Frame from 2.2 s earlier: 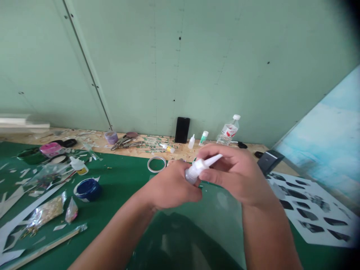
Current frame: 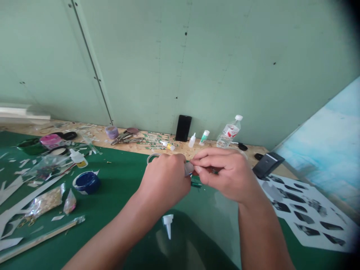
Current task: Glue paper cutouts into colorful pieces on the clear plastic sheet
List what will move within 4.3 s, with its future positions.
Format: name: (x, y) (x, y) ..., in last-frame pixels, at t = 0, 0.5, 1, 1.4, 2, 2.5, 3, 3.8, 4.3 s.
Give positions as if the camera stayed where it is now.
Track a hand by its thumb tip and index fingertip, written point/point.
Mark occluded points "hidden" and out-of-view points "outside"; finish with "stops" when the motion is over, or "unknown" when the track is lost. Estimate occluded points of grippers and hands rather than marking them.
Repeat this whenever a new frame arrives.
small glue bottle with yellow label: (188, 169) (188, 167) (196, 170) (196, 170) (195, 170) (196, 171) (194, 168) (179, 158) (174, 153)
left hand: (180, 175)/(181, 175) (176, 171)/(177, 171) (179, 175)/(183, 174) (180, 173)/(182, 174) (179, 173)/(182, 173) (180, 174)/(182, 174) (179, 172)/(181, 172) (173, 161)/(170, 162) (170, 159)/(166, 161)
right hand: (197, 168)/(191, 171) (199, 166)/(190, 168) (207, 170)/(207, 180) (205, 169)/(206, 185) (202, 170)/(202, 182) (203, 170)/(202, 183) (201, 169)/(200, 179) (217, 154)/(214, 163) (203, 151)/(200, 156)

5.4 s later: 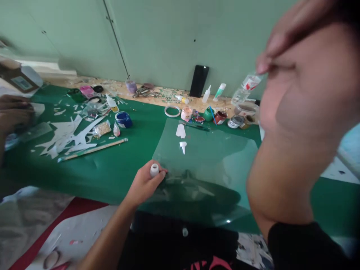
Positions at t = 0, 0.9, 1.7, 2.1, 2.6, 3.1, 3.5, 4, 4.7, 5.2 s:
small glue bottle with yellow label: (154, 170) (153, 172) (154, 171) (153, 171) (153, 170) (150, 170) (150, 169) (149, 170) (155, 151) (162, 115)
left hand: (164, 171)/(161, 173) (164, 176)/(159, 175) (165, 176)/(160, 174) (165, 176)/(159, 174) (164, 174)/(159, 172) (163, 172)/(157, 170) (164, 173)/(157, 171) (163, 171)/(157, 172) (167, 148)/(162, 150) (170, 115)/(166, 116)
right hand: (230, 118)/(221, 116) (188, 225)/(185, 234) outside (187, 241)/(183, 233) (183, 232)/(182, 237) (200, 256)/(200, 261) (243, 201)/(232, 216) (230, 168)/(228, 182) (215, 121)/(213, 129) (224, 117)/(217, 128)

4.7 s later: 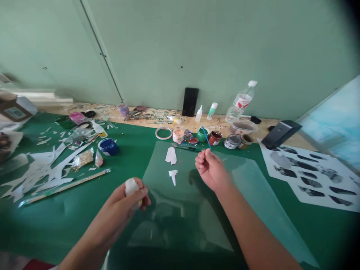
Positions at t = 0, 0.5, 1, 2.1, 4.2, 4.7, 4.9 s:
small glue bottle with yellow label: (133, 191) (150, 140) (156, 144) (160, 147) (150, 140) stops
left hand: (148, 186)/(144, 187) (159, 140)/(154, 141) (163, 144)/(159, 144) (165, 154)/(163, 148) (157, 148)/(154, 141) (153, 143)/(152, 138) (151, 137)/(155, 138)
right hand: (206, 150)/(205, 157) (215, 145)/(209, 156) (202, 154)/(204, 151) (204, 151)/(205, 151) unknown

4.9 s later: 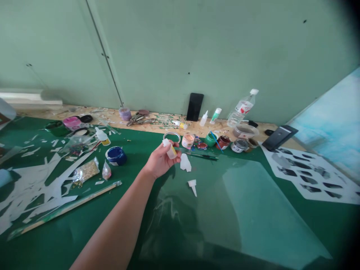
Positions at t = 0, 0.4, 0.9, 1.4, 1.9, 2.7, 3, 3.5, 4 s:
small glue bottle with yellow label: (170, 150) (172, 149) (193, 166) (196, 174) (195, 172) (195, 171) (195, 171) (191, 180) (193, 177)
white pointed nozzle cap: (193, 186) (192, 185) (210, 169) (208, 175) (206, 171) (208, 169) (208, 168) (197, 185) (201, 180)
left hand: (171, 144)/(173, 145) (179, 150)/(179, 140) (197, 170)/(196, 166) (202, 174)/(200, 173) (201, 168)/(197, 171) (199, 166)/(194, 169) (198, 166)/(195, 169) (188, 177)/(194, 177) (192, 176)/(196, 171)

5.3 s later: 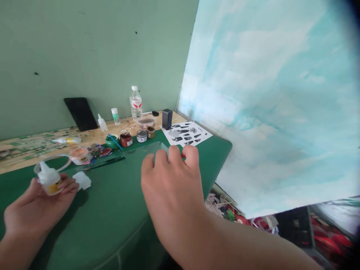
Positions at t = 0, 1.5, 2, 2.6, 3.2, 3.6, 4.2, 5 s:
small glue bottle with yellow label: hidden hidden hidden (94, 174) (100, 171) (99, 165) (106, 161) (99, 163)
white pointed nozzle cap: hidden hidden hidden (93, 165) (100, 163) (95, 158) (92, 166) (90, 174)
small white paper cutout: (82, 181) (82, 181) (82, 181) (82, 181) (82, 181) (95, 191) (92, 195) (93, 194)

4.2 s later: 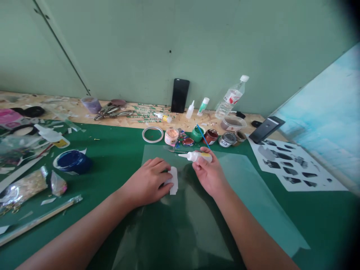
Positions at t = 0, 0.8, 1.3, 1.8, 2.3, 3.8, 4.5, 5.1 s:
small glue bottle with yellow label: (202, 157) (191, 154) (190, 155) (191, 156) (191, 157) (190, 153) stops
white pointed nozzle cap: (187, 156) (180, 161) stops
right hand: (199, 158)/(201, 150) (188, 156)/(191, 147) (188, 157)/(191, 151) (188, 157)/(193, 151) (188, 157)/(194, 152) (185, 155)/(184, 150) (183, 152)/(184, 153) (185, 150)/(185, 154)

